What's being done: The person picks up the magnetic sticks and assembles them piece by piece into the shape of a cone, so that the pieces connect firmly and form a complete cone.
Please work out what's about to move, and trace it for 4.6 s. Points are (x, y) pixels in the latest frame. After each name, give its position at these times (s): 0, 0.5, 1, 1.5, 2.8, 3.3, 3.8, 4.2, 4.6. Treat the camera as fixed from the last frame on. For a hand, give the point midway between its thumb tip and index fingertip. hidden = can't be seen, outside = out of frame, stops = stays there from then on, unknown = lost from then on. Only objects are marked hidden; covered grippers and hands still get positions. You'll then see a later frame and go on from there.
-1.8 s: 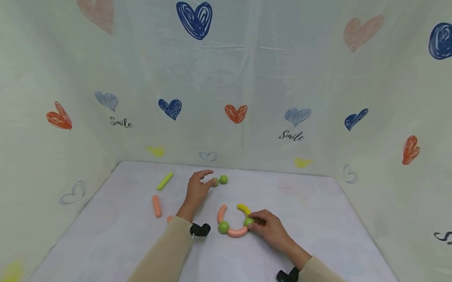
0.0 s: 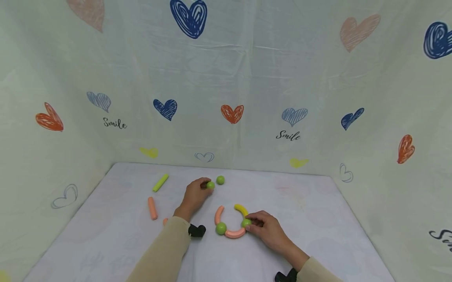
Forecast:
green magnetic ball: (210, 185) (220, 189) (226, 201) (226, 204) stops
left hand: (209, 186) (218, 190) (226, 204) (226, 207) stops
right hand: (243, 225) (243, 226) (243, 225) (244, 227) (243, 217) (239, 212) (241, 211) (246, 216) (247, 219)

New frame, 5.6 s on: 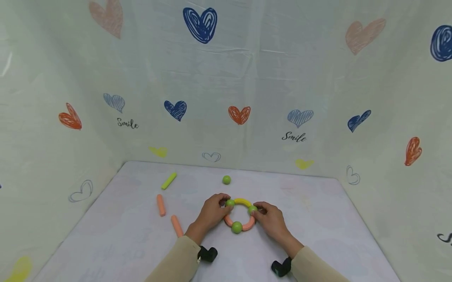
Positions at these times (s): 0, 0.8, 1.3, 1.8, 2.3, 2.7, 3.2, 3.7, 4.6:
straight pink magnetic stick: (177, 226) (179, 226) (180, 226) (192, 218) (195, 213) (196, 213) (202, 201) (222, 192) (229, 191)
left hand: (229, 205) (195, 212) (185, 228) (191, 216) (193, 214) (192, 216) (200, 203) (219, 194) (227, 195)

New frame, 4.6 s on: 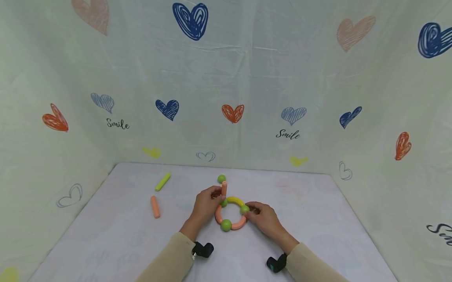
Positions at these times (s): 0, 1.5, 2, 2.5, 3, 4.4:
green magnetic ball: (223, 202) (229, 200) (232, 199) stops
straight pink magnetic stick: (224, 190) (231, 188) (235, 187) stops
straight pink magnetic stick: (155, 207) (155, 207) (155, 207) (155, 207) (158, 207) (169, 204)
left hand: (222, 194) (221, 221) (201, 207) (156, 199) (155, 207) (165, 207)

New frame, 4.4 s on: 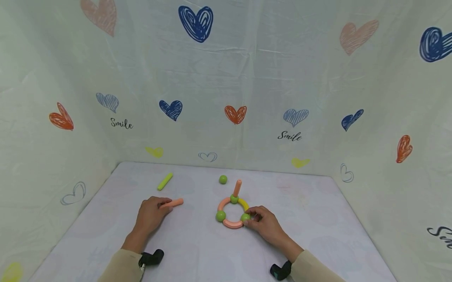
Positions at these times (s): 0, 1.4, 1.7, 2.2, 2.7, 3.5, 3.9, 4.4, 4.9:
green magnetic ball: (234, 199) (234, 199) (234, 199) (234, 199) (235, 201) (241, 206) stops
straight pink magnetic stick: (237, 188) (237, 188) (237, 188) (237, 188) (239, 190) (245, 196) (247, 197) stops
straight pink magnetic stick: (172, 204) (211, 197) (221, 202) (224, 204) (222, 205) (222, 201) stops
left hand: (167, 206) (208, 200) (219, 205) (221, 209) (219, 213) (218, 209) (220, 208) (220, 209) (205, 196)
right hand: (242, 220) (242, 221) (242, 221) (242, 221) (240, 225) (246, 210) (241, 208) stops

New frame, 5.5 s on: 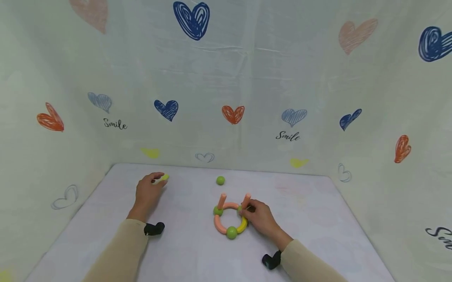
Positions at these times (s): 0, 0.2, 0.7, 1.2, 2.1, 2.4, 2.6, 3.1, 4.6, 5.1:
green magnetic ball: (241, 210) (241, 210) (241, 209) (241, 210) (240, 212) (241, 213) (241, 214) (240, 215) (240, 220) (239, 224)
straight pink magnetic stick: (246, 201) (246, 201) (245, 201) (245, 202) (245, 203) (245, 203) (244, 204) (244, 206) (243, 210) (242, 215)
straight lime magnetic stick: (162, 180) (162, 181) (166, 185) (166, 185) (176, 183) (187, 188) (196, 193) (216, 210) (218, 213) (216, 215)
left hand: (160, 179) (159, 180) (159, 185) (160, 188) (170, 186) (184, 192) (193, 198) (214, 215) (215, 223) (213, 225)
right hand: (239, 211) (239, 212) (238, 212) (238, 212) (240, 213) (240, 213) (240, 215) (239, 217) (239, 222) (238, 226)

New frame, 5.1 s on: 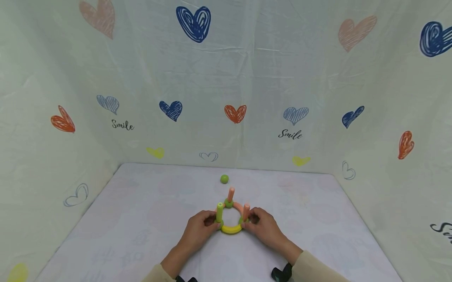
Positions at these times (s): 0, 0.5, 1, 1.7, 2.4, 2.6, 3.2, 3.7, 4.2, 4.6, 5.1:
green magnetic ball: (225, 179) (225, 179) (225, 179) (225, 179) (223, 179) (223, 179) (224, 179) (229, 173) (236, 172) (238, 173) (237, 178)
right hand: (242, 224) (240, 224) (245, 222) (232, 179) (223, 176) (222, 178) (222, 180) (227, 175) (234, 174) (236, 174) (235, 179)

